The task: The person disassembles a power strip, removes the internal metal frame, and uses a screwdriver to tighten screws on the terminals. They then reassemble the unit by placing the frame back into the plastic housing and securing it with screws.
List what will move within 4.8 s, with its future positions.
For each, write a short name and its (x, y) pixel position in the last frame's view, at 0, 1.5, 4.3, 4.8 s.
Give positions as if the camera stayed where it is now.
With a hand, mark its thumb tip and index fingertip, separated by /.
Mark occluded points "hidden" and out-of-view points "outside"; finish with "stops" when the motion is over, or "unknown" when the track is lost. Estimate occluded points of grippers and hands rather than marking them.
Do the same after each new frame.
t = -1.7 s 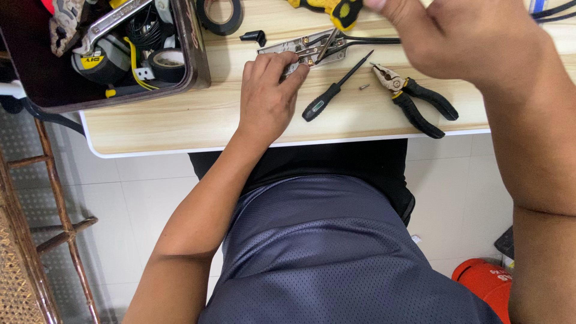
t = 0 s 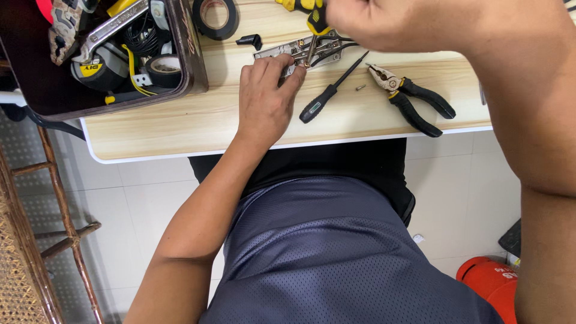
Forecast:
opened power strip with black cord: (299, 55) (299, 57) (305, 57) (311, 57)
left hand: (294, 82)/(303, 67) (296, 83)/(303, 70) (312, 53)/(312, 43) (313, 53)/(312, 45)

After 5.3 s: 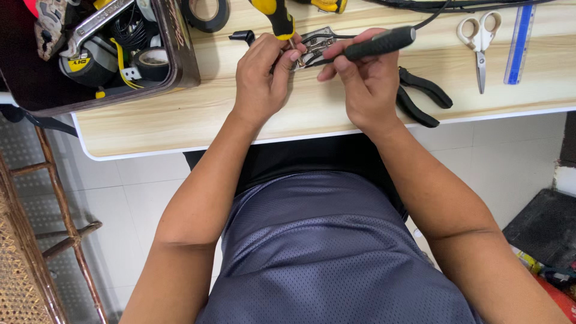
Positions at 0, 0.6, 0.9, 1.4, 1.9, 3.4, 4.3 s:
large yellow and black screwdriver: (281, 22) (282, 22) (283, 22) (284, 23) (286, 22) (291, 24) (294, 27)
slim black tester screwdriver: (364, 49) (362, 34) (363, 34) (347, 38) (352, 23) (357, 66) (337, 113)
left hand: (297, 49)/(296, 42) (299, 50)/(298, 45) (300, 49)/(297, 45) (301, 51)/(298, 46) (299, 53)/(300, 48) (302, 54)/(303, 51) (301, 56)/(305, 54)
right hand: (340, 61)/(356, 40) (335, 44)/(358, 22) (337, 41)/(358, 27) (324, 47)/(340, 32) (326, 36)/(356, 2) (328, 60)/(350, 58) (341, 122)/(333, 104)

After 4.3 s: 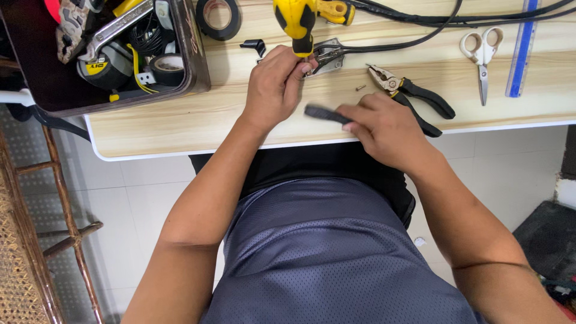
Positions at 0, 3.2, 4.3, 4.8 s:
large yellow and black screwdriver: (301, 34) (328, 37) (332, 22) (319, 38)
slim black tester screwdriver: (340, 118) (325, 102) stops
opened power strip with black cord: (304, 61) (293, 67) stops
left hand: (307, 62)/(310, 60) (326, 110)/(321, 62) stops
right hand: (344, 126)/(337, 109) (363, 27)/(377, 6) (326, 44)/(360, 4) (329, 36)/(345, 10)

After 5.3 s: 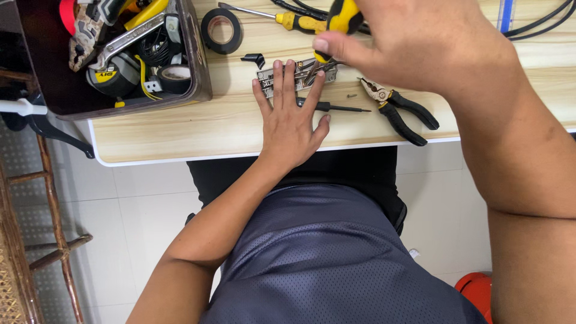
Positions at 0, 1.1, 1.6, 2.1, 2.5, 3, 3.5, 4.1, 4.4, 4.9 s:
large yellow and black screwdriver: (335, 32) (325, 48) (330, 48) (329, 39) (318, 51) (322, 40) (318, 51) (323, 43) (316, 50) (318, 49)
right hand: (331, 43)/(360, 8) (324, 47)/(351, 9) (346, 38)/(367, 8) (330, 58)/(344, 10) (324, 59)/(326, 14) (319, 51)/(342, 10) (321, 50)/(324, 11) (320, 50)/(340, 11) (328, 51)/(329, 12) (324, 47)/(319, 11)

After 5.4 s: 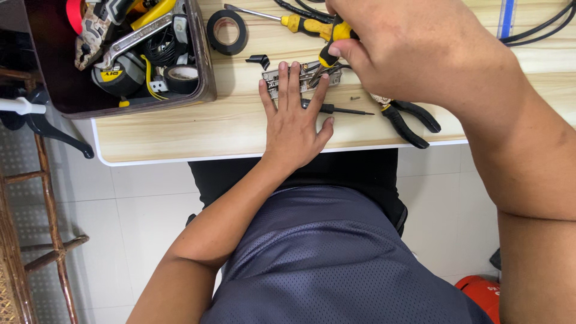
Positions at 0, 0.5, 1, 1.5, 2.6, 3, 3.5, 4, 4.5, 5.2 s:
large yellow and black screwdriver: (331, 50) (331, 52) (329, 55) (329, 58) (324, 32) (323, 32) (323, 34) (323, 37) (328, 30) (328, 30)
opened power strip with black cord: (302, 78) (302, 78) (302, 81) (303, 82) (299, 63) stops
left hand: (331, 121)/(326, 73) (332, 119)/(326, 73) (332, 106)/(334, 68) (324, 102)/(337, 76) (318, 89)/(335, 69) (315, 92)/(339, 67) (321, 94)/(334, 70) (321, 97)/(337, 67) stops
right hand: (334, 46)/(338, 12) (332, 50)/(335, 13) (328, 47)/(325, 10) (329, 52)/(326, 11) (320, 30)/(336, 6) (318, 34)/(328, 7) (319, 38)/(329, 7) (330, 33)/(311, 3) (323, 32)/(349, 11) (320, 33)/(351, 1)

